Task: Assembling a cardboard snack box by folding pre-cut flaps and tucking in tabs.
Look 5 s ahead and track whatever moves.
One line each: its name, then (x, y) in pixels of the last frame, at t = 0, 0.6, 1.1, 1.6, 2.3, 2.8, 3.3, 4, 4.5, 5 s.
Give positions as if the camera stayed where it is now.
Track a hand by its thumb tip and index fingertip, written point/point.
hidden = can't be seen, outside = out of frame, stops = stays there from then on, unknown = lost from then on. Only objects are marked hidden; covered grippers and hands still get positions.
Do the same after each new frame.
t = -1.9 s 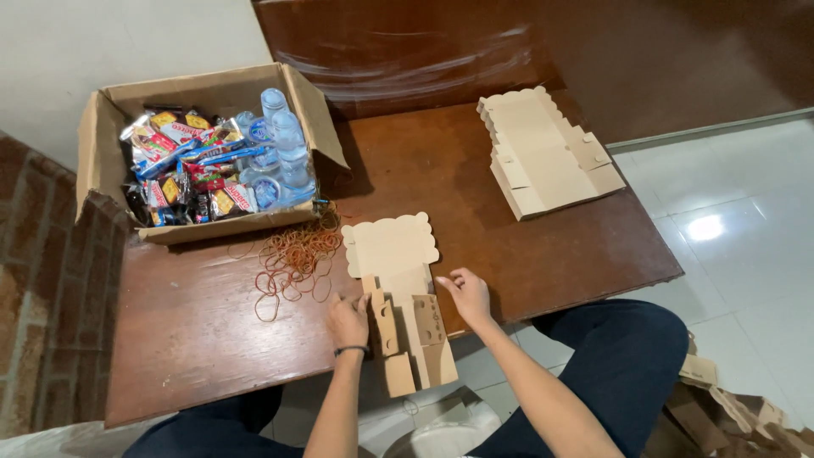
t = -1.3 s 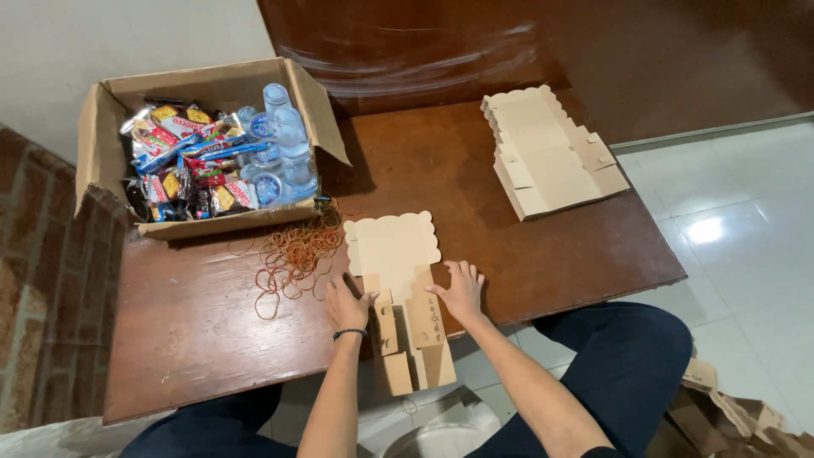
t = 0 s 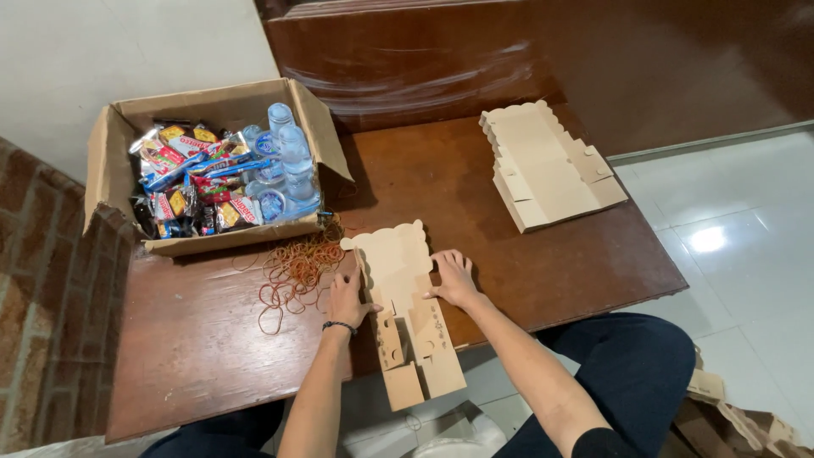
printed kraft cardboard snack box: (402, 308) (402, 308) (403, 308) (402, 309) (401, 309) (400, 308) (401, 310) (400, 309) (400, 294) (393, 288)
left hand: (384, 307)/(358, 267) (376, 306)/(368, 274) (368, 303)/(362, 263) (356, 298)/(358, 252) (359, 302)/(358, 252) (367, 303)/(363, 263) (369, 305)/(365, 280) (374, 307)/(369, 293) (368, 297)/(366, 280) (367, 326)/(368, 297)
right hand: (423, 297)/(430, 261) (422, 298)/(416, 259) (421, 300)/(414, 243) (423, 299)/(411, 233) (421, 300)/(411, 240) (420, 298)/(414, 256) (422, 298)/(419, 270) (421, 296)/(420, 276) (428, 325)/(436, 295) (432, 384)/(434, 325)

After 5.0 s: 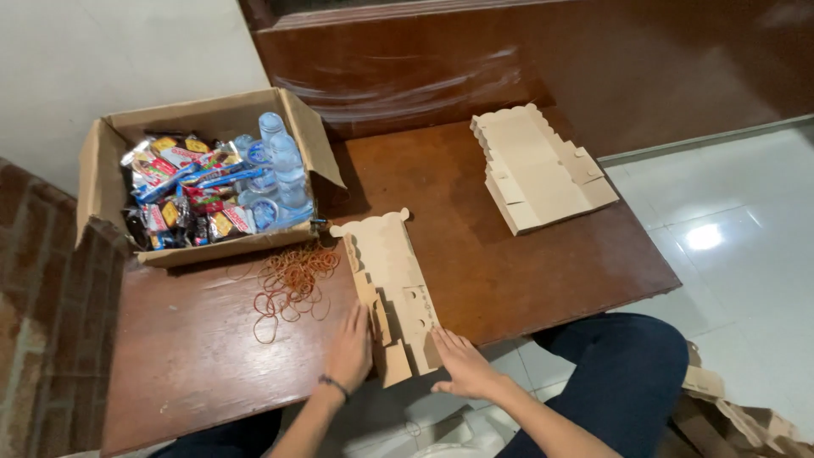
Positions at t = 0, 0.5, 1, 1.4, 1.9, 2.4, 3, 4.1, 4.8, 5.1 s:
left hand: (365, 332)/(364, 303) (410, 393)/(390, 358) (394, 386)/(395, 354) (383, 380)/(390, 351) (368, 374)/(382, 347) (372, 365)/(377, 358) (377, 348)/(374, 350) (378, 338)/(364, 326) (368, 339)/(370, 321) (365, 342)/(370, 321)
right hand: (431, 389)/(431, 330) (439, 388)/(437, 338) (431, 384)/(413, 342) (437, 374)/(425, 326) (450, 369)/(427, 330) (454, 351)/(434, 334) (446, 337)/(439, 323) (425, 326)/(436, 308) (374, 387)/(371, 348) (384, 384)/(382, 343)

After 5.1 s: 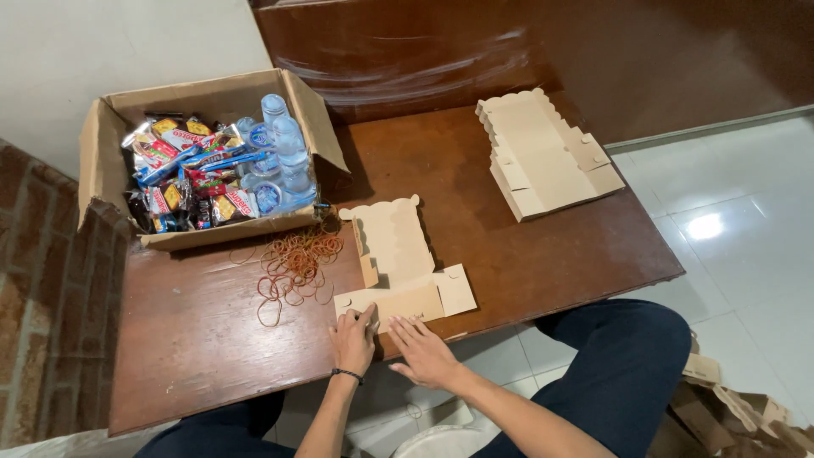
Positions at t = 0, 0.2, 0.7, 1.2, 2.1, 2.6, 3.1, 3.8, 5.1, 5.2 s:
right hand: (388, 368)/(386, 328) (400, 362)/(401, 321) (427, 351)/(432, 311) (431, 350)/(435, 310) (434, 303)/(434, 284) (399, 282)/(396, 263) (397, 264)/(410, 238) (363, 279)/(351, 259) (422, 242)/(427, 240) (425, 240)/(427, 242)

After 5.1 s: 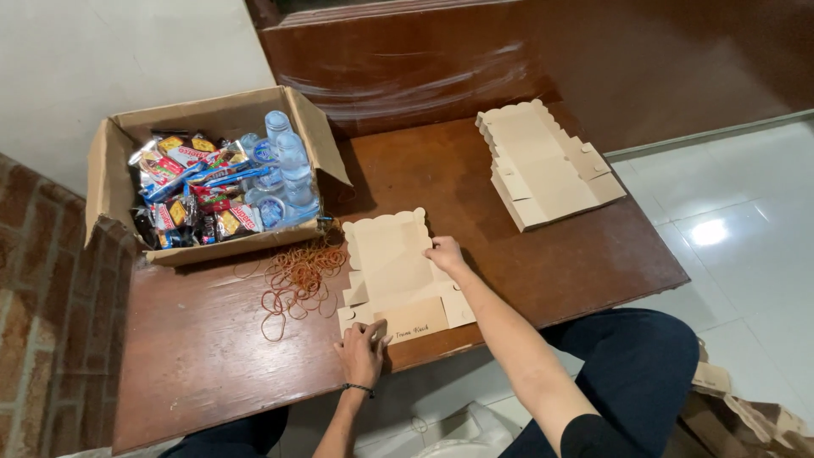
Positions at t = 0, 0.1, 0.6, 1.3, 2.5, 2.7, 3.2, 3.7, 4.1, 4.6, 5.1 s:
printed kraft cardboard snack box: (398, 281) (399, 279) (401, 294) (407, 318) (409, 335) stops
right hand: (426, 254)/(431, 252) (428, 253)/(431, 254) (441, 280)/(439, 281) (446, 310)/(429, 305) (412, 320)/(412, 297) (386, 322)/(390, 296) (363, 331)/(367, 305) (376, 327)/(380, 301) (386, 323)/(390, 297) (417, 312)/(424, 286) (431, 303)/(437, 281)

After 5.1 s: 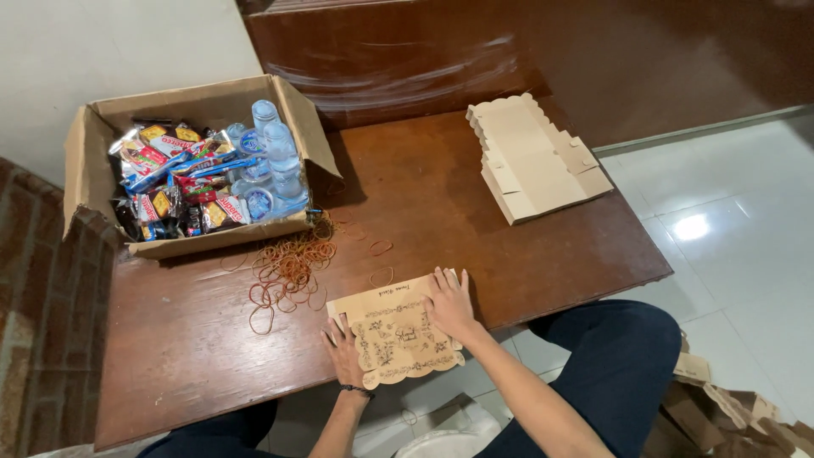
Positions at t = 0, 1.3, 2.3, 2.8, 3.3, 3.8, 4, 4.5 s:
printed kraft cardboard snack box: (401, 328) (401, 327) (393, 306) (393, 291) stops
left hand: (382, 339)/(361, 314) (384, 339)/(365, 311) (376, 334)/(368, 329) (377, 329)/(370, 315) (377, 330)/(370, 315) (377, 330)/(370, 314) (378, 328)/(371, 317) (377, 327)/(348, 307)
right hand: (421, 294)/(428, 273) (359, 288)/(351, 273) (425, 304)/(404, 292) (419, 248)/(410, 260) (413, 262)/(395, 259) (408, 285)/(390, 276) (408, 290)/(393, 278) (391, 308)/(393, 285)

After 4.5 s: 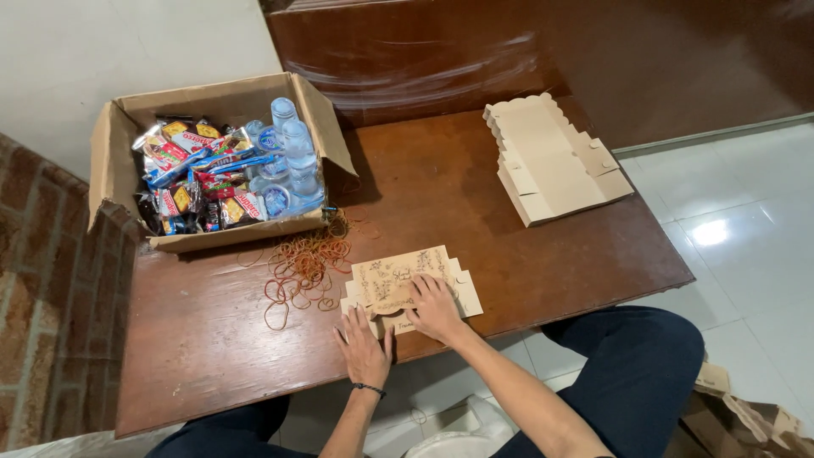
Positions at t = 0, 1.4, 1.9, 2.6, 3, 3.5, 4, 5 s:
printed kraft cardboard snack box: (408, 291) (409, 291) (407, 291) (407, 292) (409, 291) (407, 292) (405, 292) (400, 273)
left hand: (390, 326)/(361, 305) (390, 329)/(375, 305) (391, 327)/(379, 308) (391, 326)/(380, 309) (391, 327)/(370, 305) stops
right hand: (404, 307)/(406, 284) (350, 299)/(357, 267) (377, 287)/(384, 258) (424, 272)/(430, 247) (424, 283)/(434, 252) (432, 307)/(419, 280) (423, 261)/(418, 240) (406, 268)/(408, 247)

